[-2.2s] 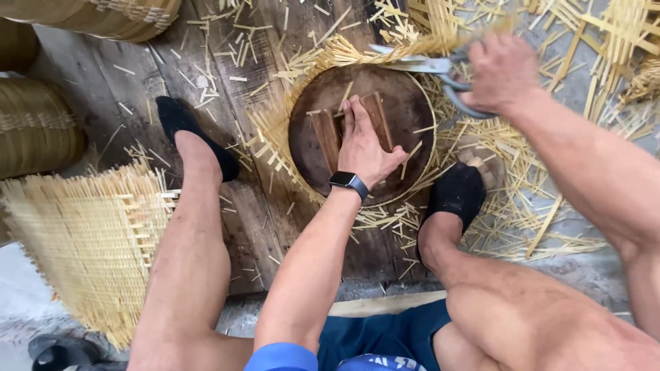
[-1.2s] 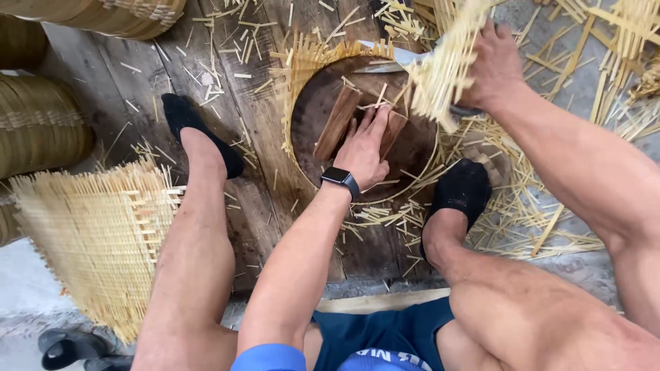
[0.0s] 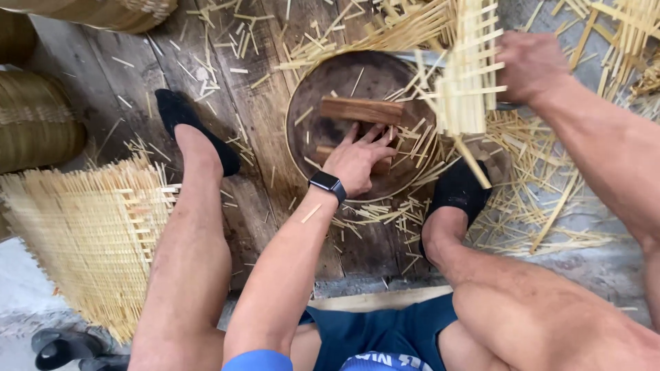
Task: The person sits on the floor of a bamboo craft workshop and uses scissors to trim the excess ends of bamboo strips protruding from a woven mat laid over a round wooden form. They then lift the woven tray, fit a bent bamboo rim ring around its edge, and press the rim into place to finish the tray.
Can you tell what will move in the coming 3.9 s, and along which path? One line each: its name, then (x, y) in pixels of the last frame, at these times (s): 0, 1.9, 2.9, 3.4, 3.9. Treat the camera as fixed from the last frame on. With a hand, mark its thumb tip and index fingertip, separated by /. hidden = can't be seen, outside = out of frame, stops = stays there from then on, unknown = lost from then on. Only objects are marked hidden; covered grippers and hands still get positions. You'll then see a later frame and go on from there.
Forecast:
grey metal scissors: (437, 60) outside (530, 58) stops
round dark wooden form: (361, 126) (363, 132) (377, 138) (370, 142) (373, 128)
round woven bamboo tray: (361, 126) (363, 132) (377, 138) (370, 142) (373, 128)
woven bamboo edge offcut: (466, 70) hidden outside stops
left hand: (362, 171)/(392, 148) (347, 82)/(333, 65) (354, 63)/(344, 69) (309, 115)/(300, 112) (310, 164)/(308, 168)
right hand: (470, 80)/(498, 72) (554, 57)/(581, 33) (436, 129)/(446, 125) (435, 148)/(439, 147) (436, 133)/(441, 134)

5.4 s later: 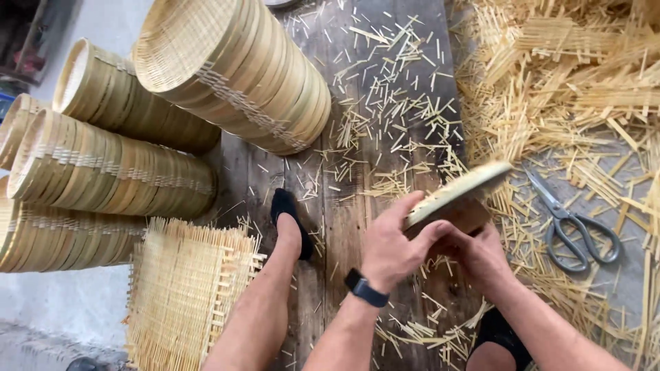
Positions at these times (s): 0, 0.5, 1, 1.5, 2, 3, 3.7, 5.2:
round dark wooden form: (461, 206) (457, 202) (482, 263) hidden hidden (415, 210) stops
round woven bamboo tray: (454, 192) (455, 178) (387, 182) (416, 208) (421, 196) (154, 49) (158, 62) (158, 62)
left hand: (442, 223)/(415, 195) (424, 192)/(421, 181) (330, 166)/(329, 166) (356, 165)/(358, 178) (468, 261)/(472, 236) (186, 60)/(202, 41) (216, 103)/(195, 68) (245, 310)/(237, 292)
right hand: (445, 224)/(450, 210) (450, 223)/(449, 208) (497, 285)/(492, 261) (472, 292)/(466, 279) (471, 284)/(476, 281) (482, 286)/(479, 279) (486, 289)/(482, 281) (479, 282)/(476, 276)

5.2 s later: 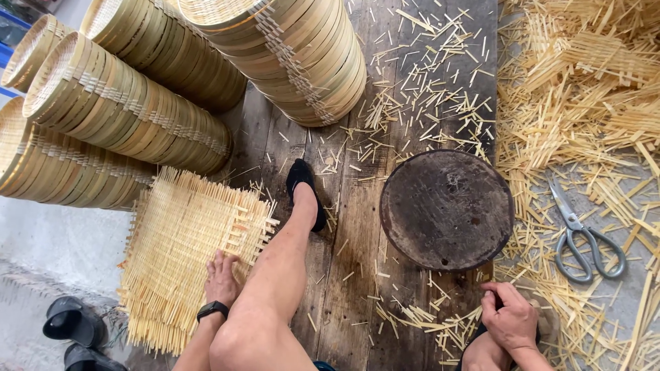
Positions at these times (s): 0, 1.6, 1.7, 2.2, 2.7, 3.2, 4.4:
square woven bamboo mat: (194, 256) (119, 254) (103, 265) (101, 259) (97, 244) (458, 230) (451, 225)
left hand: (242, 278)/(237, 259) (66, 299)/(75, 306) (42, 318)/(47, 325) unknown
right hand: (488, 293)/(485, 287) (488, 288)/(485, 282) (486, 290)/(483, 284) (485, 289)/(482, 283) (488, 287)/(484, 282) (537, 246)/(536, 237) (519, 243)/(527, 237)

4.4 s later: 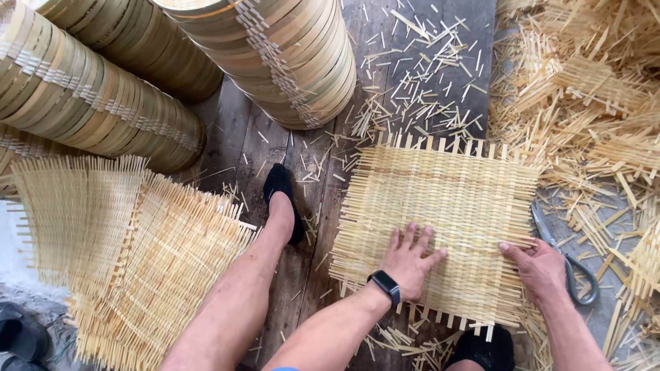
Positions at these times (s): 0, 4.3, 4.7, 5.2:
bamboo rim ring: hidden hidden (472, 250) (464, 210)
left hand: (408, 275)/(449, 247) (430, 316)/(457, 253) (370, 173)/(405, 173) (357, 173)/(371, 180)
right hand: (501, 246)/(509, 240) (620, 294)/(600, 261) (547, 305)/(524, 275) (594, 184)/(591, 153)

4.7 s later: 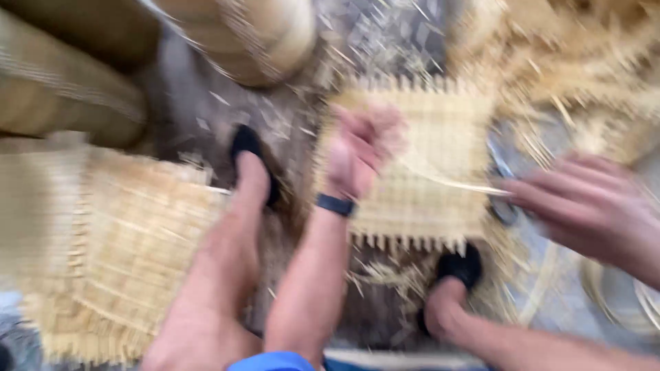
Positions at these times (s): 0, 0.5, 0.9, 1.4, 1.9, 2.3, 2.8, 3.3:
bamboo rim ring: (449, 177) (439, 141) (424, 156) (410, 182) (409, 175) (411, 164) (417, 175) (420, 175)
left hand: (346, 114)/(380, 112) (332, 114)/(347, 120) (321, 123)/(329, 135) (340, 168)/(336, 166) (347, 163)/(345, 160) (347, 158)/(344, 153) (353, 162)/(348, 161) (353, 164)/(347, 162)
right hand: (516, 215)/(497, 191) (558, 99)/(555, 72) (516, 135)/(507, 111) (474, 181)/(479, 166) (471, 180)/(475, 176) (477, 167)/(481, 167) (483, 166)/(489, 165) (486, 171)/(491, 169)

